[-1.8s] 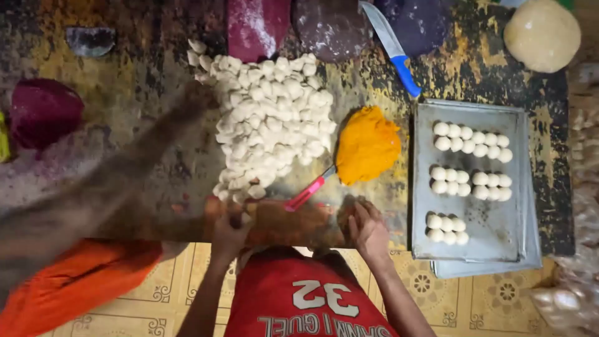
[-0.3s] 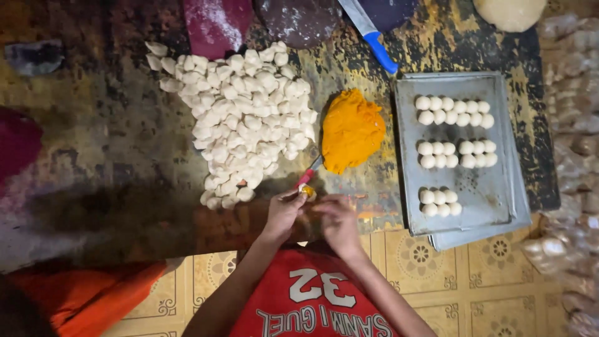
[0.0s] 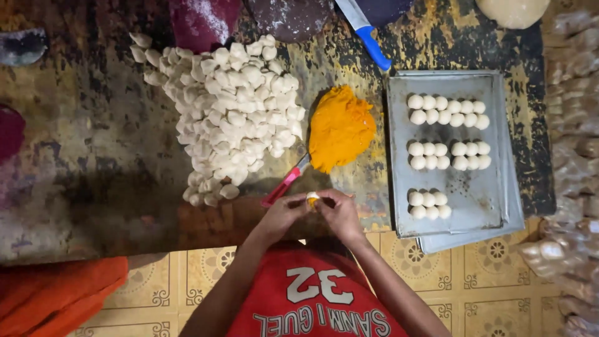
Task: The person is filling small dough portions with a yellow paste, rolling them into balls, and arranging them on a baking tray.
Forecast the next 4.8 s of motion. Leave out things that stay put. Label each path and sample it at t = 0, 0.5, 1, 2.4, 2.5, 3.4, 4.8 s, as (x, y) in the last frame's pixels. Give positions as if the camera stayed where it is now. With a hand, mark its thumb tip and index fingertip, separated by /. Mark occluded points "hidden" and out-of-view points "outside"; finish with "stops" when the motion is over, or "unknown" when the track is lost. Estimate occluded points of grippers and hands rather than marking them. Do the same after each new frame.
small white dough ball: (313, 198) (333, 199) hidden (425, 207) (454, 208) (458, 203) (458, 203)
small white dough ball: hidden hidden hidden hidden hidden (240, 194) (291, 208)
left hand: (314, 206)/(314, 198) (338, 207)/(337, 194) (330, 207)/(330, 201) (395, 209)/(395, 194) (398, 210)/(400, 201) (244, 203)/(238, 199) (304, 214)/(304, 200)
right hand: (315, 203)/(317, 192) (338, 205)/(334, 196) (332, 215)/(327, 203) (421, 210)/(424, 205) (452, 210)/(455, 200) (324, 196)/(325, 188) (307, 207)/(307, 196)

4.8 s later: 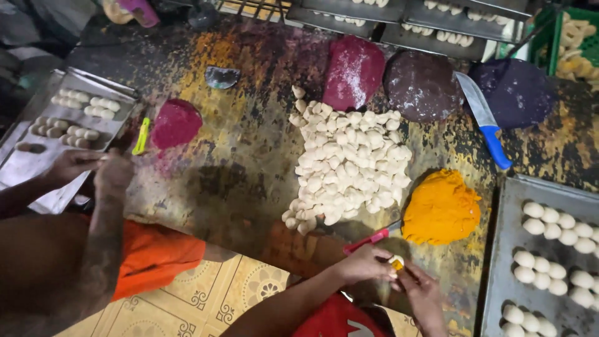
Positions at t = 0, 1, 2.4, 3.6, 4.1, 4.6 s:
small white dough ball: (397, 263) (401, 270) (524, 331) outside stops
small white dough ball: hidden hidden hidden (330, 238) (384, 266) (402, 251)
left hand: (396, 274)/(395, 261) (399, 275)/(402, 264) (466, 305)/(476, 292) (324, 245)/(319, 237) (385, 271)/(380, 262) (397, 252)/(387, 248)
right hand: (398, 270)/(398, 259) (405, 275)/(404, 268) outside/(521, 335) (415, 242)/(421, 233) (402, 246)/(400, 249) (405, 274)/(398, 259)

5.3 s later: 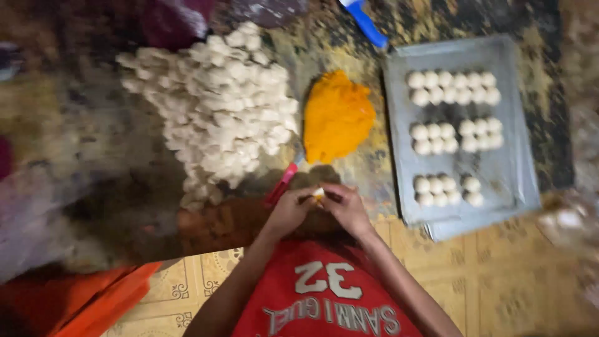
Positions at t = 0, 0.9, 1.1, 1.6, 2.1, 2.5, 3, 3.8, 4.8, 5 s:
small white dough ball: (318, 195) hidden hidden (346, 211) (490, 186) (484, 189) stops
small white dough ball: hidden hidden hidden hidden hidden hidden (233, 209) (301, 182) (323, 192) (330, 192)
left hand: (320, 200)/(325, 190) (339, 224)/(334, 207) (323, 217)/(327, 207) (341, 206)/(340, 193) (359, 197)/(362, 189) (222, 211)/(218, 201) (245, 210)/(237, 205) (304, 182)/(301, 181) (328, 196)/(325, 193) (331, 201)/(332, 190)
right hand: (320, 197)/(321, 186) (333, 207)/(331, 202) (325, 206)/(325, 200) (349, 212)/(353, 196) (484, 180)/(488, 180) (446, 199)/(445, 193) (305, 174)/(307, 165) (315, 216)/(304, 190) (327, 206)/(320, 188) (338, 194)/(334, 190)

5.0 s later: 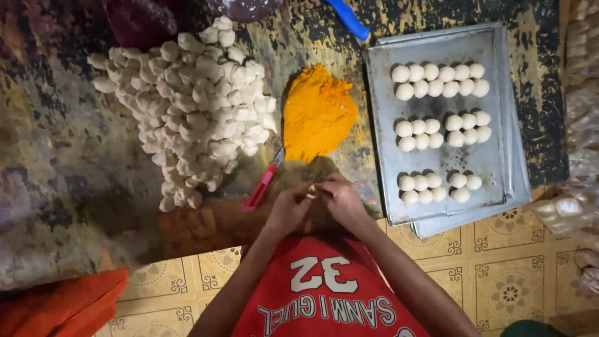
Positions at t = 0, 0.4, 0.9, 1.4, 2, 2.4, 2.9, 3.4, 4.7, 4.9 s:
small white dough ball: (312, 191) (312, 194) (313, 197) (369, 207) (475, 192) stops
small white dough ball: hidden hidden hidden hidden hidden hidden (232, 224) (279, 221) (311, 195) (318, 198)
left hand: (313, 200)/(315, 189) (318, 201)/(320, 194) (314, 201)/(314, 181) (359, 203)/(362, 187) (328, 198)/(328, 191) (203, 212)/(196, 199) (249, 225)/(237, 208) (290, 217)/(285, 208) (311, 204)/(312, 182) (318, 200)/(319, 188)
right hand: (320, 192)/(317, 188) (321, 203)/(320, 194) (313, 196)/(314, 191) (366, 204)/(368, 195) (471, 190)/(482, 183) (386, 202)/(386, 192) (305, 169)/(305, 159) (303, 167)/(309, 166) (316, 193)/(316, 174) (323, 203)/(316, 195)

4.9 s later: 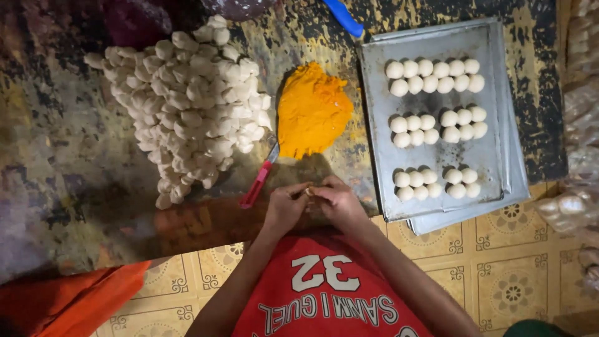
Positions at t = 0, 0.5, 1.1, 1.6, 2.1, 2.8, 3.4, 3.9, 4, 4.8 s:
small white dough ball: (309, 192) (314, 200) (312, 200) (439, 190) (454, 185) (476, 178) stops
small white dough ball: hidden hidden hidden hidden hidden (234, 207) (278, 190) (291, 199) (287, 200) (296, 192)
left hand: (312, 195)/(312, 184) (314, 202)/(316, 196) (309, 198)/(308, 175) (344, 198)/(343, 182) (253, 193)/(255, 190) (243, 209)/(235, 198) (277, 195)/(281, 192) (286, 212)/(292, 202) (283, 203)/(287, 199) (292, 199)/(297, 190)
right hand: (317, 199)/(309, 191) (316, 203)/(316, 196) (316, 194)/(317, 187) (443, 188)/(439, 188) unknown

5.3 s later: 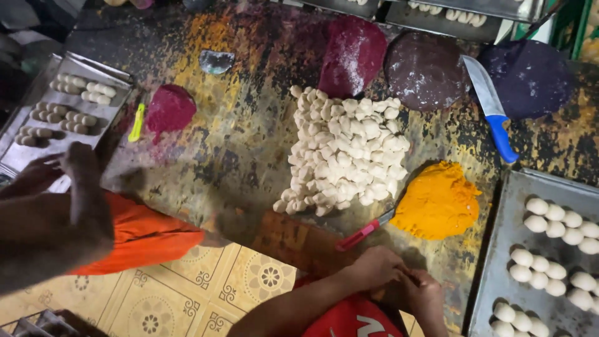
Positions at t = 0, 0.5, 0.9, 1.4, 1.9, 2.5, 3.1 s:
small white dough ball: (399, 263) (397, 266) (414, 282) (413, 279) (369, 277) outside outside
left hand: (399, 272)/(404, 272) (398, 262)/(409, 249) (412, 274)/(414, 269) (411, 295)/(422, 284) (362, 274)/(354, 279) (389, 271)/(396, 260) (394, 269)/(391, 254)
right hand: (402, 277)/(404, 271) (402, 267)/(405, 264) (417, 282)/(422, 273) (418, 270)/(418, 267) (385, 272)/(386, 266) outside/(543, 329) outside

